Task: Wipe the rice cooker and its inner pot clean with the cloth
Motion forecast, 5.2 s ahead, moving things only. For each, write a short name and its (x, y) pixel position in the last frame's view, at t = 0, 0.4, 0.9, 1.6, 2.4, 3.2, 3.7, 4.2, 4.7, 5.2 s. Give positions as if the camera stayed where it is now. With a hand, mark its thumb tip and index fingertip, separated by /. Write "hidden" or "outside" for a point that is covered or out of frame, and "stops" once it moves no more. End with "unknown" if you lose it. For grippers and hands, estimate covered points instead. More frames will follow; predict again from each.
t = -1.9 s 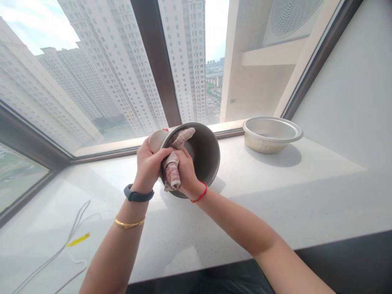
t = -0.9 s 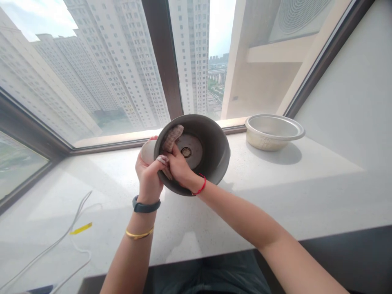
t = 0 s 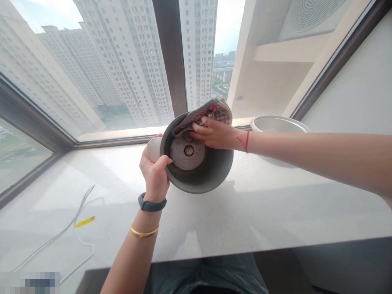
white rice cooker body: (195, 153) (191, 151) (193, 150) (195, 152) (190, 150) (186, 147) (188, 151) (186, 146) (199, 147) (197, 148)
pink checkered cloth: (205, 117) (219, 158) (179, 137) (181, 149) (193, 171) (208, 152) (167, 114) (227, 144) (234, 151) (231, 148)
left hand: (172, 158)/(163, 137) (168, 154)/(158, 136) (167, 156)/(157, 138) (170, 158)/(160, 139) (165, 158)/(154, 140) (160, 155)/(151, 139) (164, 155)/(155, 138) (162, 152)/(153, 136) (176, 145)/(168, 137) (178, 144)/(170, 141)
right hand: (203, 139)/(191, 145) (210, 167)/(207, 169) (186, 142)/(178, 137) (179, 157)/(173, 156) (198, 171)/(198, 174) (219, 163)/(208, 153) (174, 118)/(161, 109) (228, 143)/(228, 137) (231, 135)/(230, 133) (226, 134)/(225, 133)

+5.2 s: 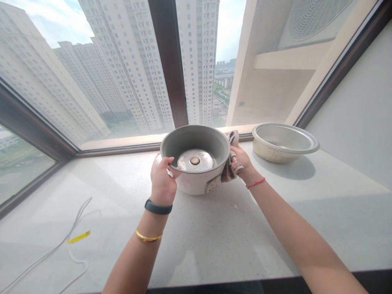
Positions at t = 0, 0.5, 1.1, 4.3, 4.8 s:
white rice cooker body: (195, 160) (191, 160) (193, 160) (211, 173) (209, 159)
pink checkered cloth: (232, 159) (227, 166) (201, 190) hidden (244, 128)
left hand: (175, 158)/(167, 154) (173, 157)/(170, 157) (173, 177)/(173, 153) (195, 192)/(192, 179) (199, 188)/(195, 188)
right hand: (226, 145)/(225, 144) (218, 178)/(216, 164) (205, 201)/(192, 197) unknown

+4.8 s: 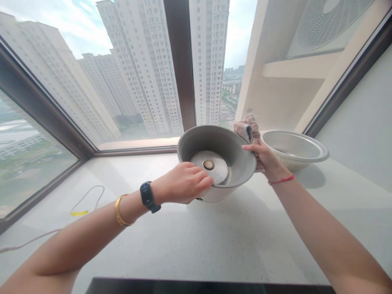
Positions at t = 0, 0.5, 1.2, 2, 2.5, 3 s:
white rice cooker body: (216, 162) (213, 159) (204, 154) (204, 151) stops
pink checkered cloth: (250, 135) (255, 149) (236, 151) (233, 208) (238, 213) (238, 213)
silver metal inner pot: (294, 150) (294, 150) (294, 150) (294, 150) (290, 149) (245, 114)
left hand: (207, 187)/(203, 187) (192, 170)/(190, 175) (181, 157)/(183, 155) (185, 147)/(173, 136) (183, 149)/(177, 137) (175, 143)/(170, 137)
right hand: (243, 146)/(242, 136) (243, 158)/(247, 150) (226, 164)/(235, 145) (232, 237)/(218, 213) (304, 153)/(313, 154) (278, 128)/(285, 117)

